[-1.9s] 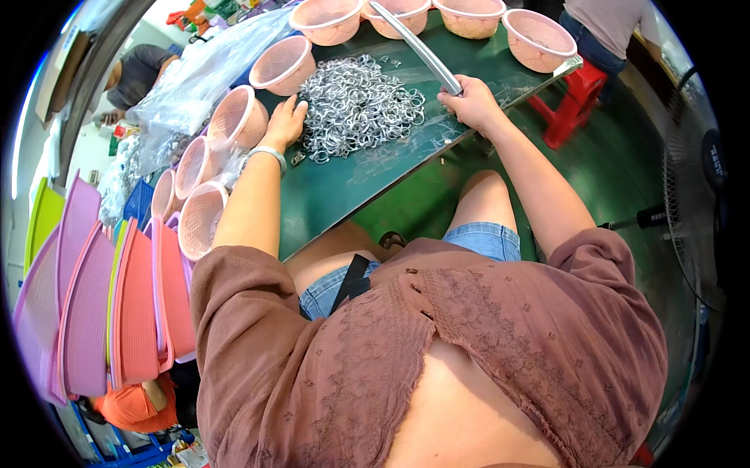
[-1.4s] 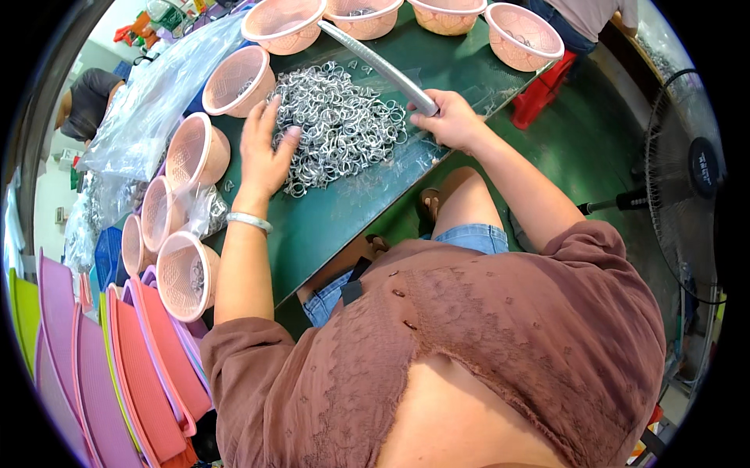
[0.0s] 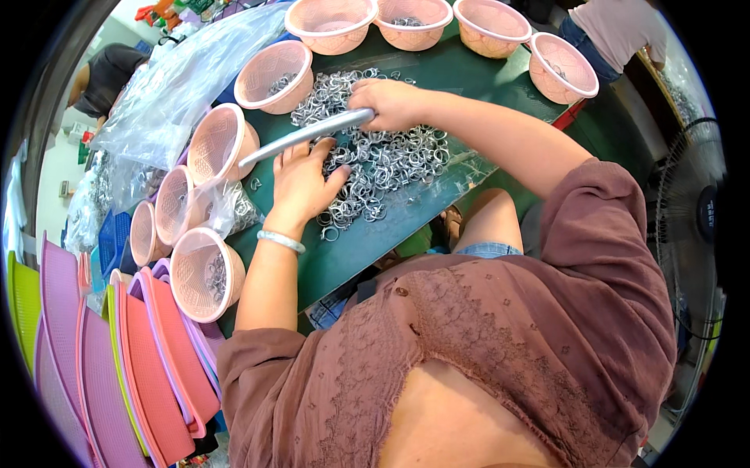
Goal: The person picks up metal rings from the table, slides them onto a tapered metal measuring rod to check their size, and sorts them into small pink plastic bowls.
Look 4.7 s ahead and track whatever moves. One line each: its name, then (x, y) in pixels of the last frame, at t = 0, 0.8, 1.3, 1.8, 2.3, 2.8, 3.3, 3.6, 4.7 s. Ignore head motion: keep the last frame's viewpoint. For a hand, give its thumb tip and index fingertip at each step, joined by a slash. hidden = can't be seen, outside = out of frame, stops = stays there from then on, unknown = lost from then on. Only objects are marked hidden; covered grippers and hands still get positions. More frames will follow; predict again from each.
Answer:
tapered metal ring-sizing rod: (307, 132) (305, 105) (340, 146) (353, 187) (345, 121) (348, 92) (408, 126) (414, 143) (383, 178)
large pile of metal rings: (369, 150) (355, 153) (353, 153) (354, 144) (355, 144) (364, 143) stops
small bunch of metal rings: hidden hidden hidden hidden hidden hidden hidden (336, 179) (310, 163)
left hand: (343, 171)/(329, 140) (367, 188)/(360, 148) (339, 211)/(310, 173) (378, 215)/(376, 180) (361, 222)/(320, 169) (331, 199)/(339, 176) (364, 201)/(365, 186) (346, 189)/(345, 181) (308, 157)/(326, 145)
right hand: (365, 129)/(357, 117) (363, 112)/(358, 100) (392, 122)/(381, 116) (407, 172)/(384, 157) (400, 128)/(390, 114) (403, 122)/(402, 103) (455, 178)/(460, 168) (459, 197)/(461, 182) (446, 207)/(436, 181)

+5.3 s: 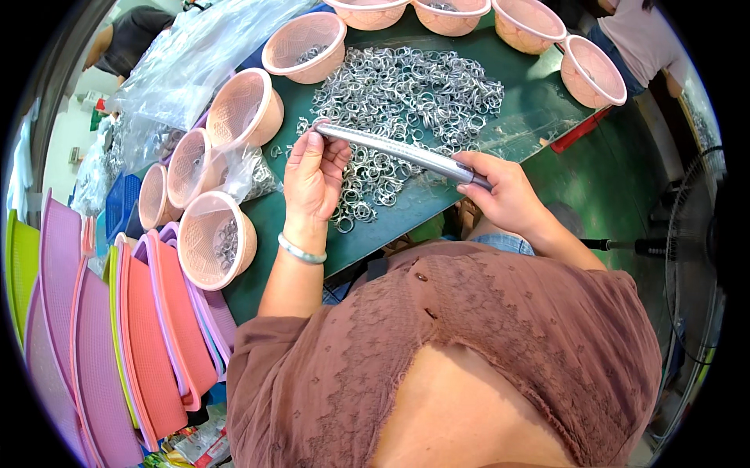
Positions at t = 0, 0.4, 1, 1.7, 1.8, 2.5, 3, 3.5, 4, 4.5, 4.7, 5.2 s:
tapered metal ring-sizing rod: (404, 151) (398, 149) (362, 160) (345, 152) (351, 141) (425, 120) (429, 126) (428, 126) (411, 147) (370, 160) (366, 161) (372, 149)
small bunch of metal rings: (321, 128) (342, 134) (387, 162) (358, 154) (297, 138) hidden hidden (372, 137) (343, 125) (395, 163) (393, 164) (338, 143)
left hand: (311, 137)/(324, 125) (331, 141)/(336, 124) (383, 172)/(386, 145) (357, 161)/(357, 139) (302, 139)/(303, 127) (401, 176)/(391, 151) (392, 182)/(392, 166) (379, 141)/(375, 141) (342, 132)/(347, 114) (399, 180)/(400, 149) (396, 183)/(397, 151) (341, 148)/(343, 131)
right hand: (463, 189)/(457, 159) (460, 186)/(453, 156) (445, 183)/(433, 156) (423, 178)/(415, 150) (428, 171)/(421, 140) (476, 170)/(476, 142) (477, 172)/(477, 146) (478, 173)/(476, 146) (471, 184)/(465, 157) (449, 182)/(440, 159) (447, 183)/(440, 159) (440, 184)/(436, 157)

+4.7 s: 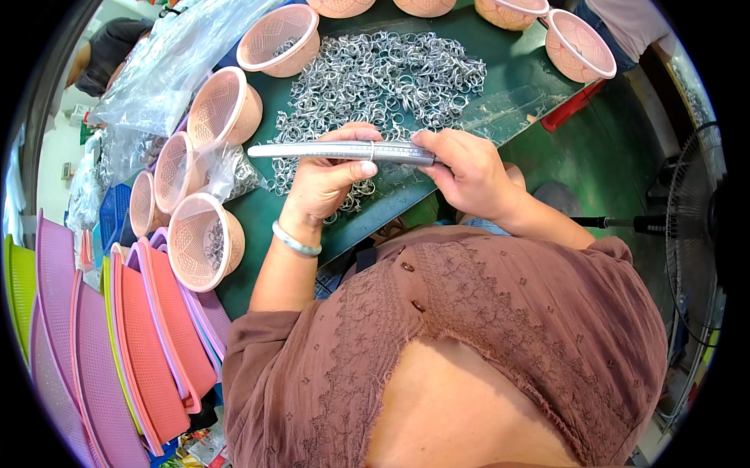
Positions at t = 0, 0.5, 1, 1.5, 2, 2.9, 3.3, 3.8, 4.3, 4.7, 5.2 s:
tapered metal ring-sizing rod: (343, 150) (349, 137) (430, 70) (441, 71) (445, 76) (440, 85) (446, 76) (444, 81) (443, 85) (429, 93) (404, 122)
small bunch of metal rings: (371, 151) (314, 134) (302, 129) hidden hidden hidden hidden hidden hidden (291, 113) (347, 108)
left hand: (376, 169)/(375, 137) (316, 138)/(318, 121) (301, 107)/(305, 102) (375, 80)/(368, 70) (361, 85)/(359, 74) (344, 91)/(349, 93) (206, 157)/(210, 154) (260, 148)/(257, 140) (299, 113)/(297, 110) (281, 94)/(292, 96) (339, 105)/(354, 96)
right hand: (430, 166)/(420, 142) (422, 168)/(416, 141) (480, 134)/(479, 105) (486, 132)/(486, 107) (487, 133)/(485, 107) (485, 140)/(482, 115) (492, 134)/(489, 111) (489, 138)/(486, 114) (490, 141)/(485, 117) (481, 147)/(476, 120) (470, 161)/(465, 133)

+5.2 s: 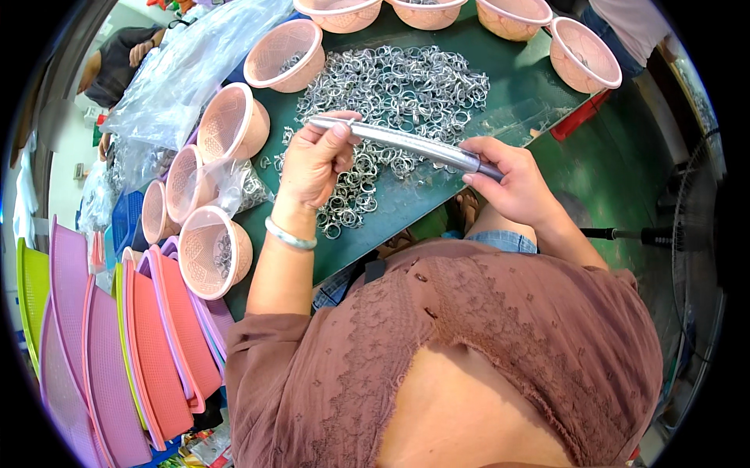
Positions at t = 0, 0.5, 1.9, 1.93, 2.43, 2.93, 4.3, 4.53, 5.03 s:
tapered metal ring-sizing rod: (404, 140) (360, 156) (357, 169) (357, 169) (370, 175) (398, 150) (377, 145) (366, 149) (377, 146)
small bunch of metal rings: (348, 128) (388, 158) (386, 169) (386, 170) (392, 175) (291, 159) (396, 148) (394, 153) (319, 153)
left hand: (340, 125)/(355, 114) (394, 169)/(390, 143) (390, 170)/(385, 155) (390, 171)/(385, 156) (397, 185)/(391, 166) (271, 144)/(290, 132) (392, 158)/(399, 134) (393, 167)/(399, 140) (313, 134)/(324, 124)
right hand: (469, 178)/(465, 151) (441, 181)/(434, 156) (450, 198)/(436, 168) (451, 199)/(437, 169) (452, 204)/(439, 177) (479, 192)/(466, 163) (453, 179)/(447, 154) (449, 181)/(441, 154) (452, 184)/(447, 155)

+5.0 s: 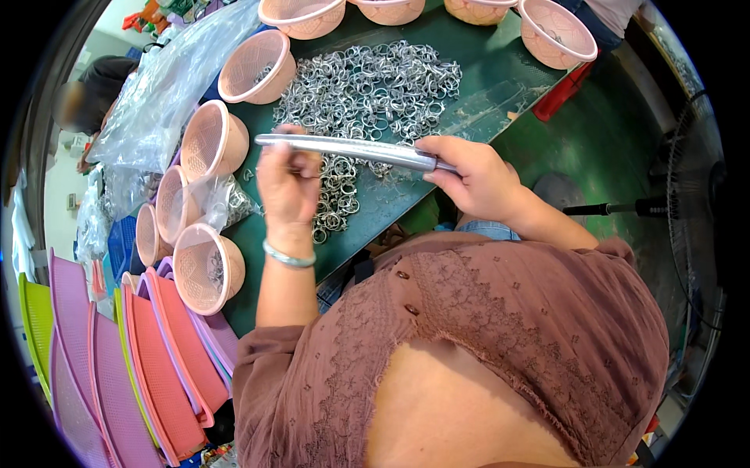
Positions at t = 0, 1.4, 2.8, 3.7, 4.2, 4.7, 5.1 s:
tapered metal ring-sizing rod: (352, 147) (402, 109) (379, 134) (320, 148) (378, 105) (368, 104) (301, 106)
small bunch of metal rings: (295, 161) hidden (343, 130) (351, 148) (295, 156) (317, 160) (336, 172)
left hand: (287, 143)/(298, 132) (331, 125)/(333, 119) (337, 132)/(346, 111) (348, 160)/(352, 132) (278, 146)/(291, 127) (307, 167)/(320, 121) (323, 170)/(343, 125)
right hand: (431, 177)/(423, 148) (457, 154)/(453, 131) (448, 170)/(440, 143) (413, 167)/(403, 142) (448, 161)/(439, 129) (436, 164)/(426, 130) (380, 165)/(373, 139)

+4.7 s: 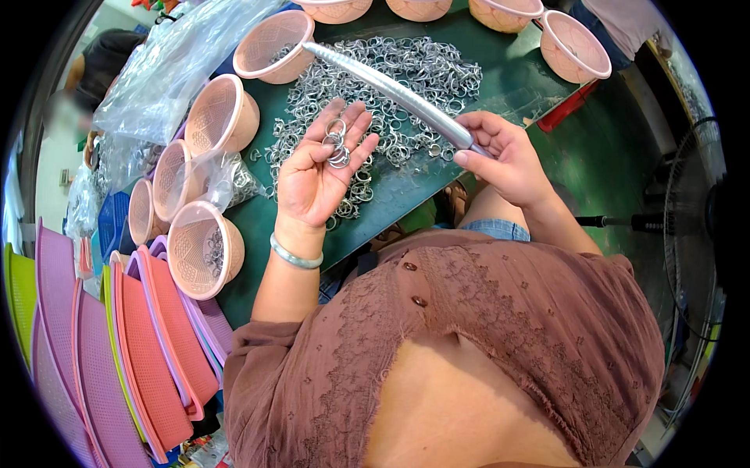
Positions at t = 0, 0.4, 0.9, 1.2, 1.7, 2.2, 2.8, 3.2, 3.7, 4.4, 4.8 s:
tapered metal ring-sizing rod: (396, 91) (331, 83) (312, 100) (307, 107) (308, 113) (352, 54) (399, 38) (507, 68) (597, 99) (514, 89) (509, 90)
small bunch of metal rings: (336, 143) (356, 156) (353, 159) (360, 160) (376, 159) (392, 139) (414, 133) (460, 80) hidden hidden hidden
left hand: (327, 148)/(343, 104) (344, 152)/(367, 110) (337, 141)/(363, 116) (341, 156)/(365, 123) (345, 141)/(375, 118) (369, 132)/(405, 120) (394, 120)/(420, 120) (459, 51)/(476, 67) outside (405, 100)/(404, 82) (406, 93)/(403, 84)
right hand: (458, 158)/(450, 124) (406, 152)/(400, 126) (387, 159)/(376, 131) (388, 167)/(376, 137) (388, 174)/(381, 139) (406, 134)/(411, 114) (442, 122)/(444, 103) (525, 155)/(528, 135) (582, 172)/(591, 158) (529, 161)/(532, 145) (525, 161)/(529, 145)

